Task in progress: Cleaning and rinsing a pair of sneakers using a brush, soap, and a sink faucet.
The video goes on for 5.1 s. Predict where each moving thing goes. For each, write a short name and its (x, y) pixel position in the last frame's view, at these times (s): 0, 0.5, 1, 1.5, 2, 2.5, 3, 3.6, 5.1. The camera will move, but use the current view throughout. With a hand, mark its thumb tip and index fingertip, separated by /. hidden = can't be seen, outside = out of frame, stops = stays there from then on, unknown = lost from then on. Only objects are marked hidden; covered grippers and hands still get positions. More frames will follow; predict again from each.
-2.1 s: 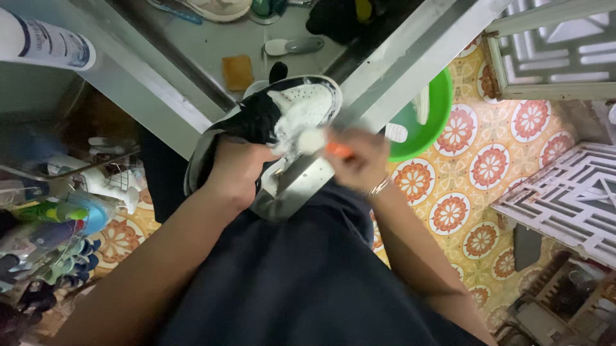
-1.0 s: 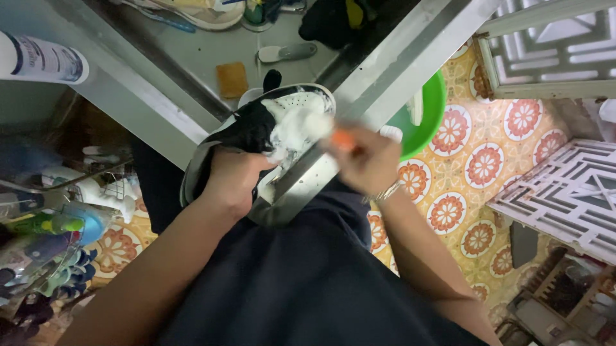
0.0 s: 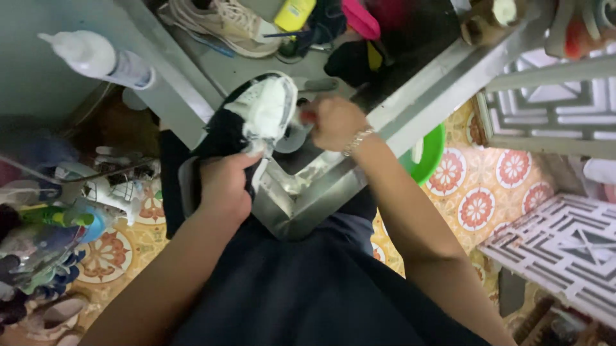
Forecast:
black and white sneaker: (243, 135) (235, 133) (251, 134) (288, 153) (285, 153) (284, 149) (288, 155) stops
orange-handled scrub brush: (304, 116) (331, 109) (362, 100) (357, 157) (355, 170) (348, 145) (337, 168) (350, 142) (332, 159)
left hand: (257, 150)/(255, 140) (256, 149)/(260, 142) (230, 120)/(250, 113) (296, 150)/(311, 145) (308, 164)/(319, 159) (305, 166)/(317, 155) (308, 173)/(321, 166) (304, 170)/(315, 161) (310, 172)/(321, 159)
right hand: (319, 129)/(304, 114) (267, 127)/(255, 110) (357, 124)/(353, 96) (332, 163)/(340, 154) (326, 175)/(325, 166) (336, 159)/(342, 144) (327, 174)/(331, 161) (336, 155)/(339, 144) (331, 155)/(340, 150)

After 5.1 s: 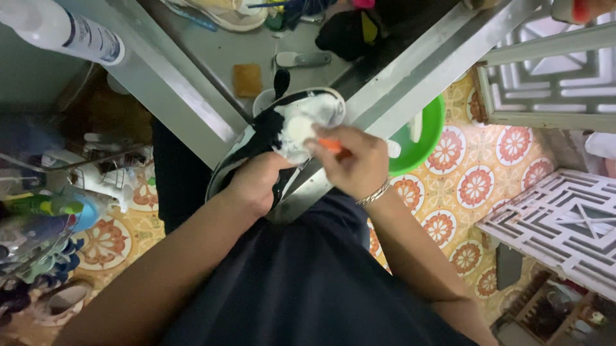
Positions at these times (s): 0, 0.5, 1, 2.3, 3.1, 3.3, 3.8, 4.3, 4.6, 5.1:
black and white sneaker: (273, 136) (272, 139) (272, 142) (275, 147) (277, 151) (275, 152) (273, 151) (271, 149) (267, 148) (274, 148)
orange-handled scrub brush: (321, 140) (350, 109) (354, 116) (372, 122) (350, 145) (349, 139) (370, 128) (355, 151) (360, 151) (341, 155)
left hand: (298, 155)/(311, 142) (295, 156)/(313, 138) (296, 161)/(312, 146) (310, 165)/(313, 151) (311, 164)/(320, 151) (313, 169)/(320, 152) (306, 166)/(317, 153) (309, 167)/(314, 153) (304, 169)/(307, 158) (305, 164)/(315, 149)
right hand: (319, 136)/(329, 130) (339, 111)/(352, 103) (334, 130)/(336, 125) (358, 124)/(368, 115) (338, 153)/(345, 139) (343, 142)/(353, 135) (353, 139)/(360, 131) (339, 161)/(347, 144) (344, 162)/(353, 150) (337, 149)/(348, 141)

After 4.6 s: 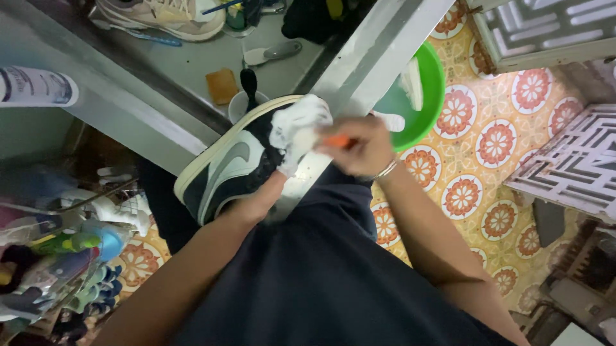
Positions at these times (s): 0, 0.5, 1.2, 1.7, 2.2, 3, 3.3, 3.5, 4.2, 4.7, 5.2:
black and white sneaker: (249, 155) (249, 155) (255, 137) (255, 130) (260, 149) (249, 138) (244, 139) (246, 140) (251, 141) stops
orange-handled scrub brush: (326, 140) (310, 148) (356, 107) (358, 153) (368, 123) (313, 139) (303, 147) (309, 138) (325, 136) (315, 153) (310, 138)
left hand: (289, 167)/(292, 155) (282, 164)/(291, 147) (287, 159)/(278, 132) (291, 139)/(276, 128) (292, 157)/(288, 146) (273, 135)/(287, 132) (270, 142)/(288, 134) (273, 141)/(282, 131) (273, 145)/(278, 133) (273, 144)/(277, 130) (277, 151)/(285, 140)
right hand: (313, 155)/(320, 141) (305, 144)/(314, 133) (313, 132)/(321, 123) (323, 145)/(343, 141) (328, 139)/(338, 128) (307, 144)/(310, 128) (296, 150)/(304, 135) (304, 138)/(312, 130) (312, 147)/(320, 135) (307, 155)/(312, 139) (303, 145)/(312, 134)

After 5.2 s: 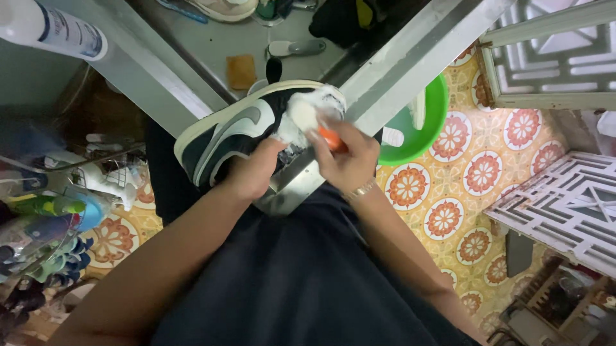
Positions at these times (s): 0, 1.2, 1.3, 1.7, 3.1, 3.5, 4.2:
black and white sneaker: (258, 128) (250, 128) (249, 127) (249, 129) (243, 134) (244, 132) (239, 134)
orange-handled scrub brush: (321, 131) (312, 131) (313, 137) (305, 125) (331, 129) (339, 113) (322, 140)
left hand: (282, 140)/(291, 130) (277, 142)/(285, 136) (276, 140)/(283, 129) (276, 141)/(285, 135) (272, 147)/(281, 149) (271, 149)/(281, 148) (265, 151)/(273, 152)
right hand: (312, 136)/(323, 127) (308, 137)/(318, 127) (305, 139)/(318, 130) (303, 125)/(314, 121) (318, 136)/(327, 134) (321, 123)/(331, 117) (315, 141)/(324, 128)

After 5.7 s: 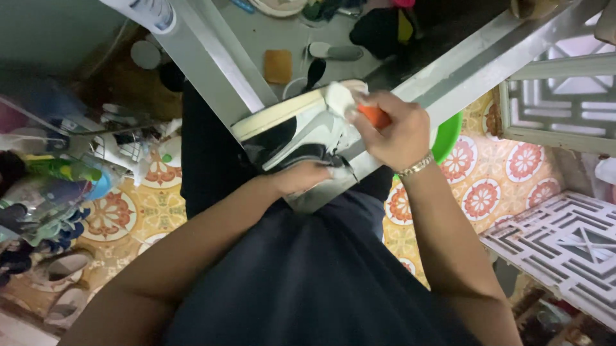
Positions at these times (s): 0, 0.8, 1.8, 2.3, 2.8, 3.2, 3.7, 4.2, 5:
black and white sneaker: (300, 130) (300, 122) (298, 123) (298, 126) (294, 121) (309, 123) (311, 122) (307, 117) (298, 118)
orange-handled scrub brush: (360, 110) (317, 141) (331, 141) (361, 134) (356, 120) (330, 115) (317, 135) (337, 108) (333, 134)
left hand: (332, 173)/(332, 174) (329, 172)/(332, 170) (327, 173)/(334, 177) (337, 172)/(339, 163) (335, 177)/(340, 148) (337, 172)/(341, 160) (329, 165)/(339, 156) (333, 160)/(340, 133) (330, 169)/(328, 120)
right hand: (346, 120)/(358, 109) (319, 142)/(317, 126) (328, 153)/(322, 139) (361, 130)/(364, 117) (338, 139)/(339, 125) (322, 119)/(332, 106) (308, 151)/(306, 129) (335, 110)/(346, 93) (330, 136)/(341, 124)

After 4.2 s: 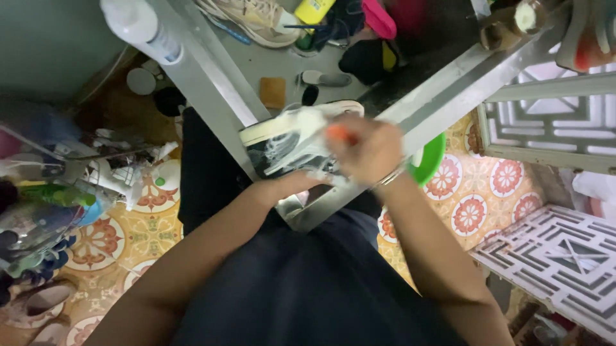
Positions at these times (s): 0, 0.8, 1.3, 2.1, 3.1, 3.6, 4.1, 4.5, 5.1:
black and white sneaker: (300, 139) (293, 140) (289, 142) (307, 140) (309, 142) (316, 131) (319, 126) (324, 121) (309, 115)
orange-handled scrub brush: (330, 131) (328, 154) (381, 125) (363, 158) (368, 136) (357, 159) (359, 140) (360, 144) (334, 155)
left hand: (327, 179)/(332, 153) (325, 187)/(321, 141) (325, 190)/(321, 140) (299, 164)/(316, 144) (282, 139)/(304, 131) (269, 140)/(305, 139) (278, 134)/(309, 123) (281, 134)/(313, 115) (252, 117)/(290, 96)
right hand: (328, 133)/(337, 117) (325, 156)/(334, 144) (366, 128)/(373, 123) (359, 157)/(370, 148) (353, 147)/(362, 138) (343, 164)/(355, 151) (354, 139)/(366, 127) (345, 151)/(353, 136) (321, 164)/(328, 146)

